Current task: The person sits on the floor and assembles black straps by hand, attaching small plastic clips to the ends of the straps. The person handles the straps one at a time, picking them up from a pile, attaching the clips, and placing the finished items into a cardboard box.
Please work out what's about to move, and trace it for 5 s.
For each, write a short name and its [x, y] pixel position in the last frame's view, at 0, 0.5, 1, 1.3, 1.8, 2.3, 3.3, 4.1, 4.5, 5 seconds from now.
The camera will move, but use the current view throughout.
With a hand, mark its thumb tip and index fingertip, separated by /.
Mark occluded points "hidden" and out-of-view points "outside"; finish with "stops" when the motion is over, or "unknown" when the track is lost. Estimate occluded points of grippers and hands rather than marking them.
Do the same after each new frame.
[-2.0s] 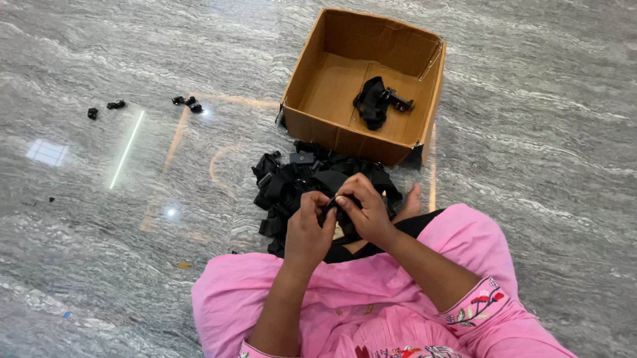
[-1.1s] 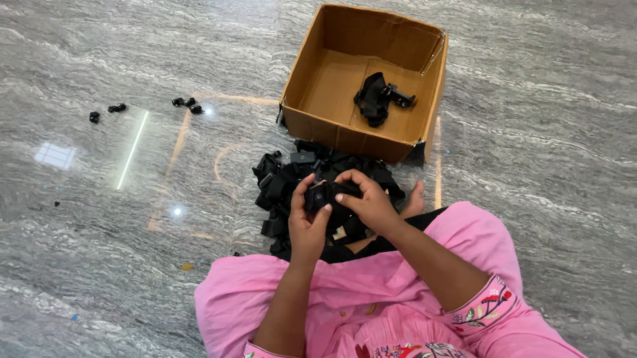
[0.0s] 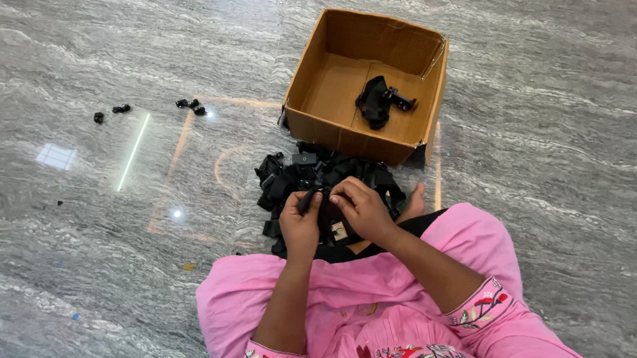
black strap with plastic buckle: [320, 201] [326, 202] [326, 201] [328, 197] [333, 205] [332, 201] [329, 204] [333, 204] [339, 197] [336, 195]
left hand: [320, 195]/[317, 200] [325, 199]/[319, 193] [323, 201]/[322, 192] [314, 204]/[312, 199] [321, 208]/[321, 193] [325, 202]/[323, 195] [325, 202]/[323, 197] [319, 202]/[321, 197] [327, 203]/[326, 193] [325, 203]/[323, 192]
right hand: [333, 198]/[335, 194] [339, 194]/[341, 191] [333, 194]/[335, 185] [336, 195]/[336, 186] [339, 199]/[335, 190] [336, 193]/[336, 186] [329, 200]/[328, 189] [341, 188]/[341, 192] [347, 185]/[347, 191] [337, 184]/[342, 187]

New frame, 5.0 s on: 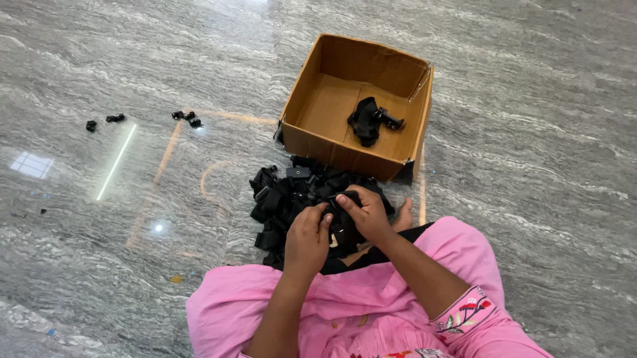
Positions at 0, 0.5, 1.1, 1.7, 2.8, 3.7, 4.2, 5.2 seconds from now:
black strap with plastic buckle: [338, 207] [332, 207] [332, 212] [331, 207] [340, 201] [331, 188] [355, 177] [342, 195]
left hand: [328, 213]/[326, 203] [323, 209]/[321, 201] [319, 213]/[319, 207] [314, 210]/[315, 198] [333, 220]/[337, 214] [308, 208]/[314, 190] [312, 207]/[311, 195] [341, 214]/[336, 194]
right hand: [339, 197]/[343, 199] [331, 207]/[332, 199] [335, 201]/[336, 201] [328, 216]/[330, 204] [362, 208]/[335, 185] [355, 183]/[344, 193] [385, 179]/[367, 143] [372, 207]/[350, 171]

